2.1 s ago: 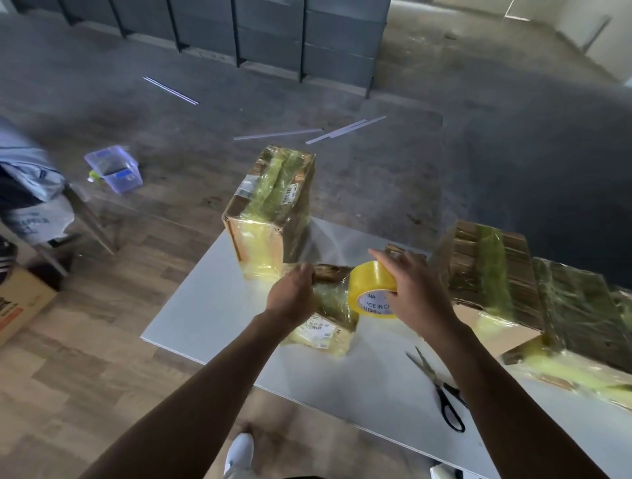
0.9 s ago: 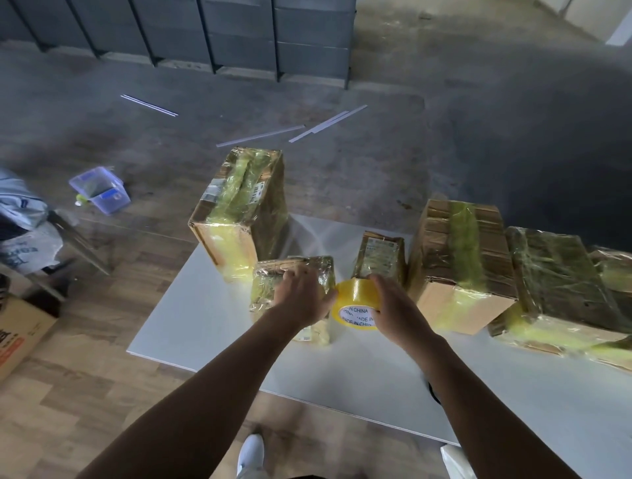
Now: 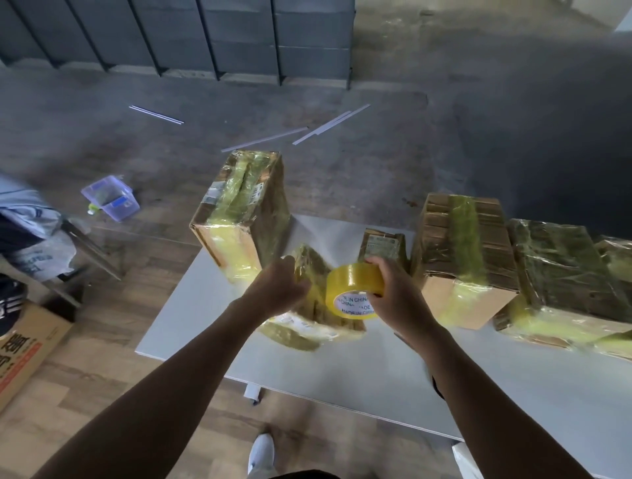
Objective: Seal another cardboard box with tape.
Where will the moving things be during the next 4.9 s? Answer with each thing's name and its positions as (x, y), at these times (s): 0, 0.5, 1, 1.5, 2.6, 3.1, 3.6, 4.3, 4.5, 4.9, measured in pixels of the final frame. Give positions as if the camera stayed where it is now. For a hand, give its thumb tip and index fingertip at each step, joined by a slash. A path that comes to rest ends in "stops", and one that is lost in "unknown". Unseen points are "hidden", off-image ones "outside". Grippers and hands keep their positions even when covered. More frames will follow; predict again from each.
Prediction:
flat taped cardboard box with white label: (308, 306) (293, 304) (297, 305) (309, 300) (309, 296) (307, 291) (290, 331) (294, 327) stops
yellow tape roll: (354, 291) (324, 288) (320, 288) (374, 298) (389, 311) (370, 314) (367, 340) (374, 362) (373, 366) (369, 357)
left hand: (303, 278)/(294, 279) (264, 283)/(258, 293) (263, 292)/(259, 303) (270, 291)/(267, 300) (320, 322)/(330, 296) (303, 311)/(321, 300) (296, 293)/(306, 290) (334, 326)/(330, 287) (335, 325)/(331, 288) (348, 330)/(356, 309)
right hand: (372, 289)/(367, 258) (342, 291)/(320, 251) (340, 292)/(311, 254) (384, 297)/(366, 277) (389, 312)/(387, 282) (383, 314)/(371, 286) (372, 321)/(375, 308) (373, 336)/(360, 326) (367, 344)/(354, 333) (376, 345)/(363, 318)

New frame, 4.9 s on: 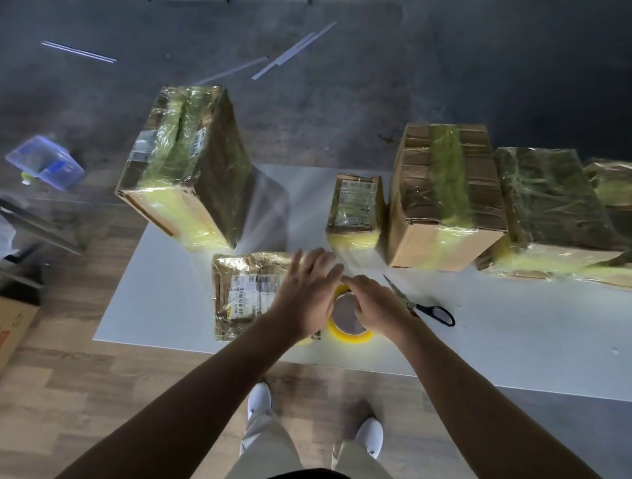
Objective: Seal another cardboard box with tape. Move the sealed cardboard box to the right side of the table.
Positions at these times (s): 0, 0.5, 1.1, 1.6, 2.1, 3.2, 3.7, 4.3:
yellow tape roll: (351, 315) (344, 303) (344, 303) (346, 304) (362, 312) (365, 315) (367, 320) (362, 319)
black-handled scissors: (420, 307) (405, 300) (413, 307) (382, 295) (371, 283) (343, 287) (347, 290) (404, 308)
left hand: (324, 293)/(332, 269) (383, 311)/(381, 318) (387, 315)/(389, 315) (338, 330)/(341, 318) (341, 339)/(347, 338) (346, 326)/(362, 321) (342, 330)/(355, 329) (333, 360)/(343, 349)
right hand: (356, 302)/(341, 275) (412, 297)/(414, 300) (422, 322)/(427, 304) (390, 304)/(386, 297) (375, 298)/(382, 286) (354, 290)/(361, 281) (367, 280)/(369, 283) (411, 312)/(416, 302)

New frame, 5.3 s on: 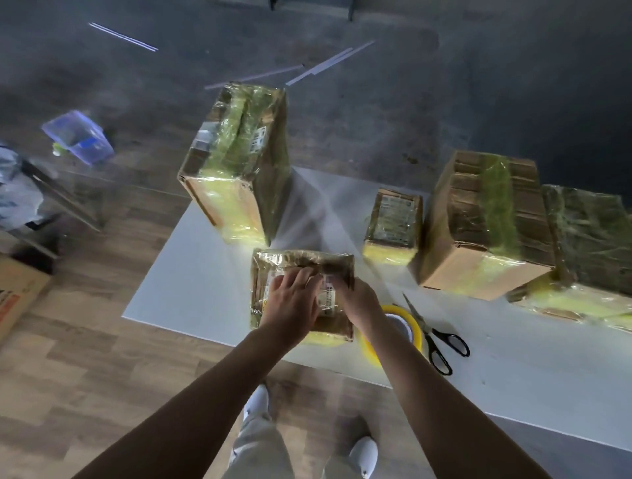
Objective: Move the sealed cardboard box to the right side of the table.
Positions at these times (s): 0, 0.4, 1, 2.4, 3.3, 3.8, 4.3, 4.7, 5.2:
flat taped cardboard box with white label: (302, 295) (303, 297) (296, 293) (291, 310) (290, 307) (290, 308) (294, 306) (286, 305) (294, 309)
left hand: (311, 302)/(318, 281) (271, 267)/(261, 252) (293, 292)/(294, 264) (295, 303)/(301, 277) (295, 293)/(299, 274) (289, 309)/(297, 286) (290, 311)/(298, 287) (338, 310)/(345, 289) (388, 326)/(393, 315)
right hand: (331, 272)/(333, 288) (328, 274)/(350, 273) (308, 262)/(316, 243) (320, 271)/(307, 254) (314, 261)/(296, 241) (299, 263)/(295, 244) (305, 259)/(312, 259) (359, 270)/(358, 261) (412, 325)/(416, 313)

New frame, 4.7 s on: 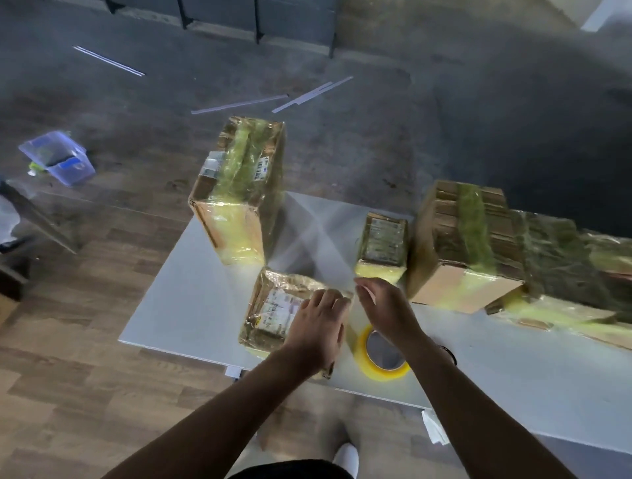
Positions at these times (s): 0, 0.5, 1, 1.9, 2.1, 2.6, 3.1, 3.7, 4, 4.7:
yellow tape roll: (383, 352) (394, 352) (400, 317) (362, 268) (350, 272) (339, 271) (327, 278) (325, 286) (311, 288) (292, 291)
left hand: (341, 325)/(347, 305) (386, 340)/(389, 330) (366, 304)/(365, 297) (329, 260)/(324, 266) (312, 271)/(317, 273) (303, 254)/(302, 269) (289, 279)/(294, 276) (283, 277)/(271, 269) (256, 271)/(250, 271) (235, 273)/(233, 275)
right hand: (358, 288)/(356, 279) (406, 339)/(409, 328) (414, 319)/(430, 316) (374, 285)/(380, 256) (355, 288)/(361, 258) (342, 285)/(347, 253) (329, 291)/(334, 259) (322, 303)/(321, 259) (305, 306)/(297, 268) (281, 289)/(276, 268)

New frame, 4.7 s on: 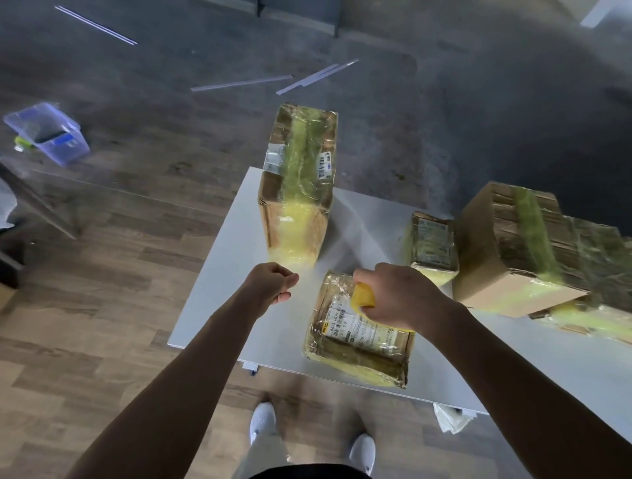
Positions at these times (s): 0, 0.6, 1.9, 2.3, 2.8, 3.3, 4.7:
flat taped cardboard box with white label: (361, 331) (361, 331) (360, 329) (368, 332) (371, 332) (372, 335) (376, 330)
yellow tape roll: (369, 300) (372, 294) (370, 294) (387, 298) (406, 311) (421, 310) (456, 335)
left hand: (296, 277)/(293, 279) (301, 280)/(299, 282) (329, 281)/(328, 274) (342, 281)/(327, 280) (347, 278)/(329, 284) (357, 288)/(347, 273) (377, 314)/(395, 298)
right hand: (360, 298)/(351, 276) (362, 306)/(355, 275) (358, 303)/(352, 265) (383, 312)/(385, 271) (401, 313)/(390, 273) (413, 327)/(408, 290) (441, 337)/(429, 301)

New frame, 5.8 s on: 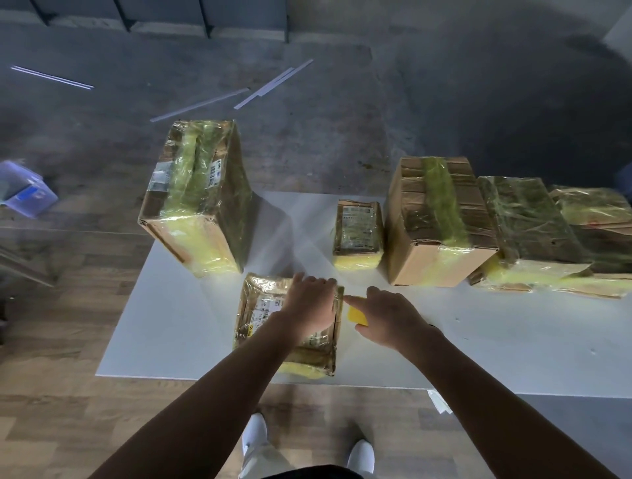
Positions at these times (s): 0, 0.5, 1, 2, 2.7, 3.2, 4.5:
flat taped cardboard box with white label: (288, 325) (287, 326) (283, 325) (302, 308) (286, 303) (279, 309) (287, 301)
yellow tape roll: (361, 315) (360, 314) (358, 312) (333, 256) (328, 255) (316, 255) (348, 286)
left hand: (333, 293)/(333, 279) (356, 316)/(329, 291) (346, 335)/(337, 276) (299, 286)/(282, 237) (281, 271)/(260, 244) (284, 281)/(250, 241) (304, 273)/(318, 250)
right hand: (352, 317)/(341, 285) (359, 324)/(345, 289) (361, 322)/(344, 288) (343, 265)/(328, 223) (329, 266)/(316, 237) (332, 269)/(307, 226) (345, 284)/(330, 254)

